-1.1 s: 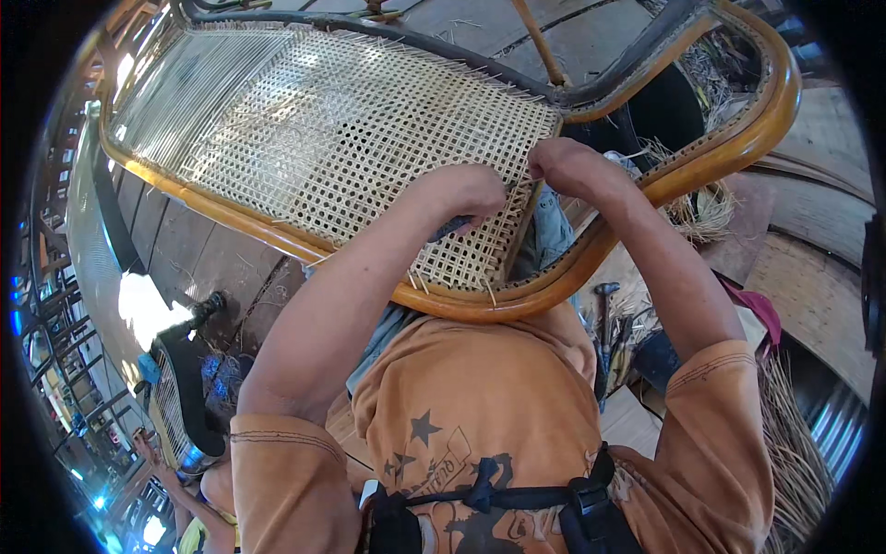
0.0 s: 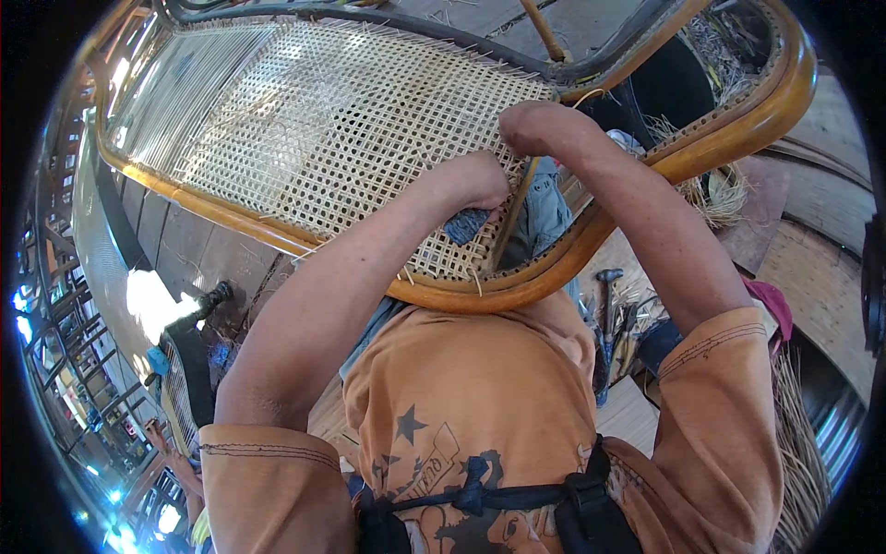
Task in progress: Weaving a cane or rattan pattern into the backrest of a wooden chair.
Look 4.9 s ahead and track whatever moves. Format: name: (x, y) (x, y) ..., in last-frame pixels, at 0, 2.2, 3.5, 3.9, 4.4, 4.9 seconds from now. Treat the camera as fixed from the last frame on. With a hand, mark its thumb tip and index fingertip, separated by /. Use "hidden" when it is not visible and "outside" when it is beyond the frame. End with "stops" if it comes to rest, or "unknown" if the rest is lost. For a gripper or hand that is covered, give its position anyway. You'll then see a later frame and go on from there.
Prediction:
small knife with dark wrapped handle: (471, 219) (400, 187) (467, 239) (430, 233) (466, 196) (397, 217)
thin cane strand: (581, 101) hidden hidden (491, 181) (497, 172) (429, 204)
left hand: (496, 201)/(487, 216) (407, 200)/(394, 212) (491, 206)/(483, 215) (466, 211)/(450, 217) (476, 199)/(466, 212) (388, 226)/(377, 226)
right hand: (525, 149)/(519, 145) (477, 162)/(471, 152) (518, 150)/(513, 149) (512, 163)/(508, 151) (514, 167)/(511, 159) (433, 197)/(429, 196)

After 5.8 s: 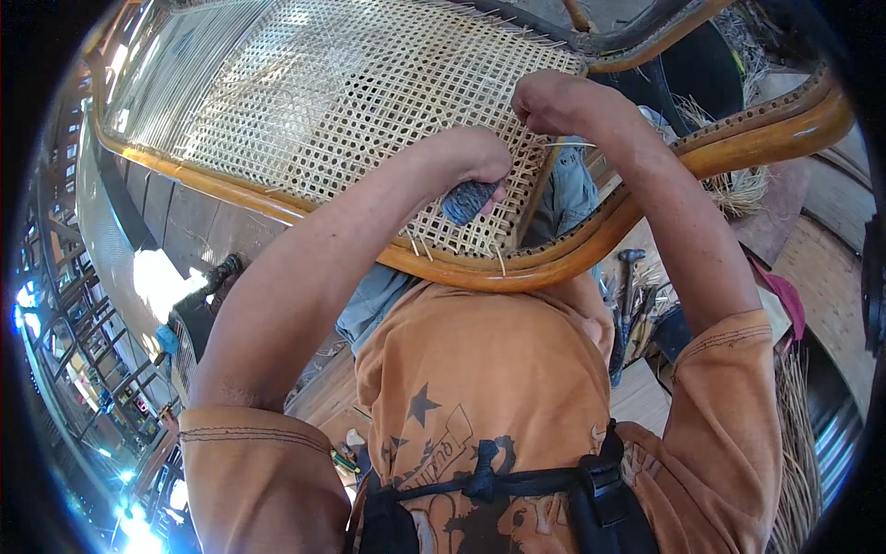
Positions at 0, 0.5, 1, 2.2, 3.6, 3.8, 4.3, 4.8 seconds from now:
small knife with dark wrapped handle: (469, 199) (464, 206) (447, 185) (420, 174) (451, 198) (434, 191) (437, 143) (442, 70)
thin cane strand: (556, 144) (518, 148) (523, 159) (552, 151) (543, 152) (512, 164) (485, 172) (508, 155)
left hand: (504, 184)/(500, 196) (490, 189)/(478, 196) (473, 175)/(451, 201) (443, 178)/(425, 207) (490, 180)/(487, 200) (449, 205)/(440, 217) (301, 272)/(290, 272) (455, 87)/(450, 89)
right hand: (538, 124)/(531, 121) (524, 145)/(519, 135) (530, 155)/(523, 139) (580, 144)/(575, 138) (584, 137)/(584, 133) (592, 133)/(589, 129) (583, 115)/(585, 106) (456, 43)/(455, 25)

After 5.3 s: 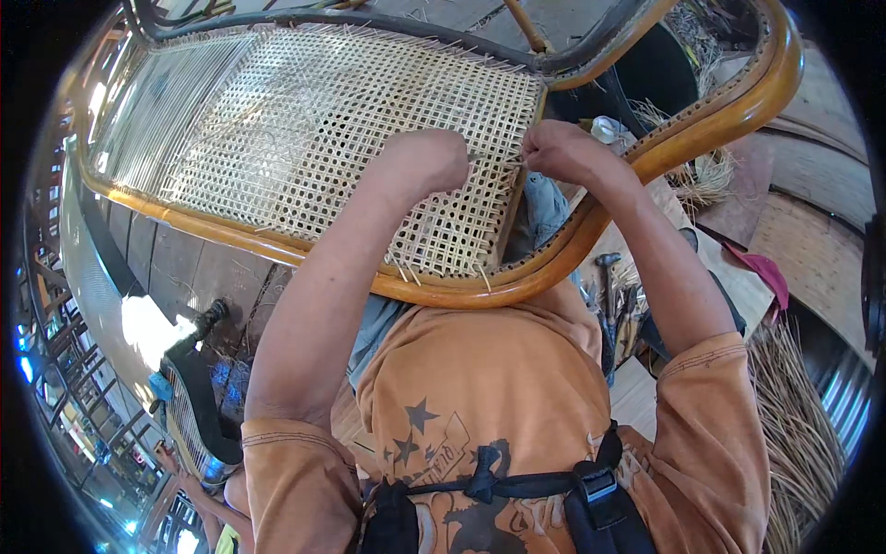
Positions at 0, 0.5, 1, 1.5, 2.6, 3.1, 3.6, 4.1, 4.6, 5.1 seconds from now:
small knife with dark wrapped handle: (427, 122) (434, 132) (405, 151) (312, 169) (417, 148) (419, 147) (413, 157) (414, 148) (424, 139) (426, 136)
thin cane strand: (498, 162) (505, 166) (512, 170) (497, 171) (511, 173) (514, 174) (512, 177) (513, 177) (510, 174) (507, 172)
left hand: (450, 168)/(442, 169) (484, 160)/(485, 156) (476, 171)/(467, 163) (429, 178)/(395, 175) (475, 172)/(476, 171) (479, 176)/(482, 172) (475, 180)/(479, 176) (468, 174)/(467, 182) (467, 173)/(474, 178) (468, 174)/(477, 176)
right hand: (532, 156)/(536, 156) (535, 162)/(537, 156) (534, 163)/(534, 163) (500, 147)/(510, 145) (522, 167)/(521, 158) (521, 176)/(521, 170) (509, 164)/(517, 163) (515, 170)/(518, 166) (514, 169)/(510, 158) (509, 172)/(509, 157)

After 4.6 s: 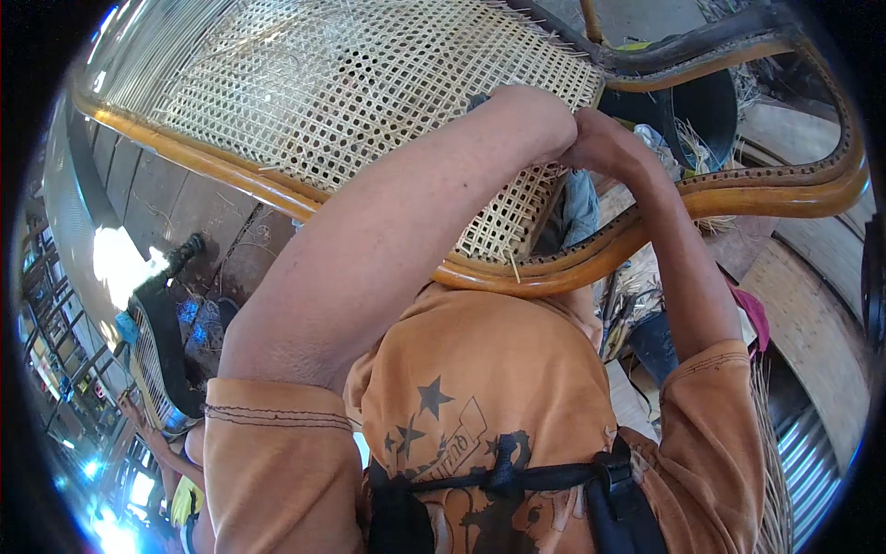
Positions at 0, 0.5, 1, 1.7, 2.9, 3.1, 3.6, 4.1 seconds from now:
small knife with dark wrapped handle: (479, 101) (481, 99) (498, 152) hidden hidden (457, 106) (347, 112) (426, 168)
thin cane strand: (554, 161) (551, 158) (548, 155) (551, 162) (557, 164) (549, 166) (497, 152) (485, 165)
left hand: (518, 150)/(522, 156) (519, 152)/(525, 155) (507, 153)/(502, 169) (514, 157)/(501, 166) (519, 146)/(508, 157) (515, 152)/(510, 160) (427, 148)/(418, 152) (435, 167)/(392, 171)
right hand: (558, 156)/(554, 143) (554, 158)/(554, 142) (558, 151)/(561, 155) (555, 159)/(550, 150) (556, 165)/(555, 161) (556, 165)/(555, 158) (559, 151)/(554, 148) (554, 153)/(546, 148)

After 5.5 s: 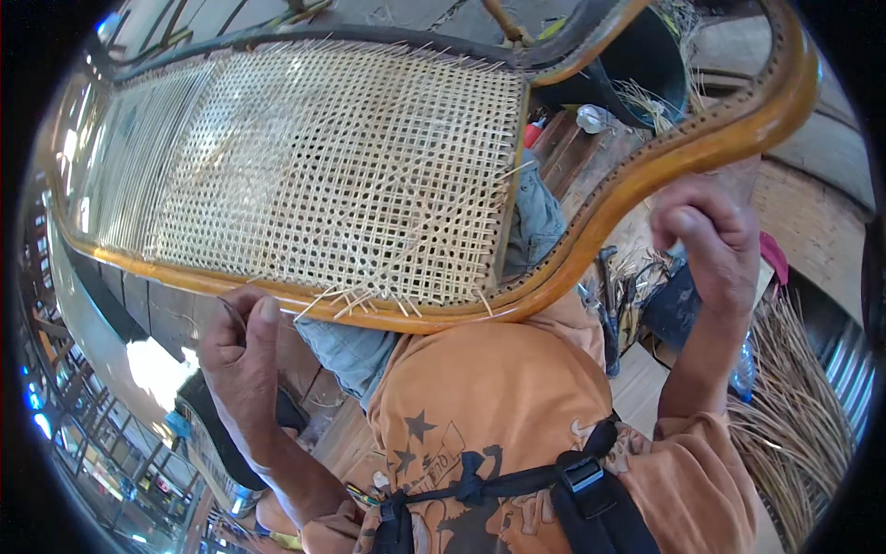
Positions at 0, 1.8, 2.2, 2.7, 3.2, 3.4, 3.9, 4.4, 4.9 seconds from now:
small knife with dark wrapped handle: (233, 317) (491, 160) (490, 162) (487, 162) (464, 179) (464, 179) (469, 178) (495, 150) (432, 218)
thin cane strand: (464, 202) (513, 169) (512, 173) (511, 170) (508, 184) (506, 184) (503, 186) (504, 180) (489, 183)
glue applicator stick: hidden (581, 167) (529, 179) (529, 176) (569, 167) (571, 171) (609, 138) (601, 122) (608, 118)
left hand: (268, 304)/(269, 294) (510, 181)/(506, 181) (509, 183)/(504, 185) (506, 181)/(498, 186) (502, 178)/(490, 192) (495, 181)/(489, 190) (493, 185)/(477, 192) (520, 167)/(488, 190) (437, 221)/(425, 215)
right hand: (667, 213)/(656, 203) (600, 168)/(596, 166) (553, 184)/(545, 181) (551, 184)/(545, 180) (594, 186)/(595, 171) (602, 189)/(602, 173) (639, 159)/(630, 144) (613, 113)/(615, 102) (510, 184)/(504, 174)

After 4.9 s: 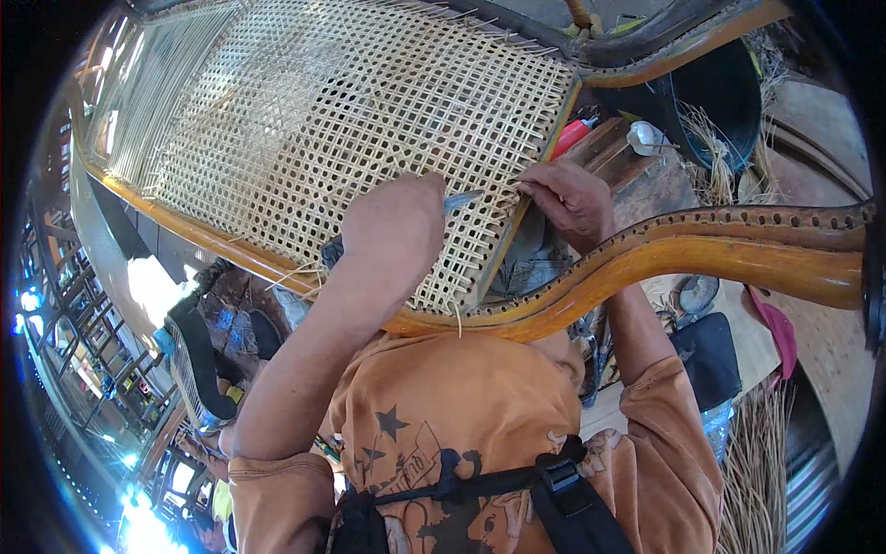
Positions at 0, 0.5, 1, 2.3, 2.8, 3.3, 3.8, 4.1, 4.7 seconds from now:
small knife with dark wrapped handle: (429, 211) (410, 234) (409, 229) (392, 243) (386, 225) (385, 223) (394, 236) (387, 227) (392, 226)
thin cane strand: (498, 190) (492, 195) (491, 193) (476, 200) stops
small wooden peg: hidden hidden hidden hidden hidden (629, 311) (593, 194) (639, 319) hidden
left hand: (434, 215)/(423, 205) (414, 235)/(410, 215) (406, 235)/(392, 234) (395, 247)/(381, 245) (388, 236)/(377, 235) (391, 233)/(383, 232) (396, 242)/(389, 239) (391, 236)/(381, 233) (393, 233)/(384, 233)
right hand: (528, 191)/(525, 177) (532, 190)/(528, 174) (532, 191)/(531, 177) (552, 217)/(521, 192) (641, 295)/(645, 291) (650, 287)/(644, 289) (602, 195)/(604, 192) (644, 319)/(648, 327) (672, 294)/(672, 289)

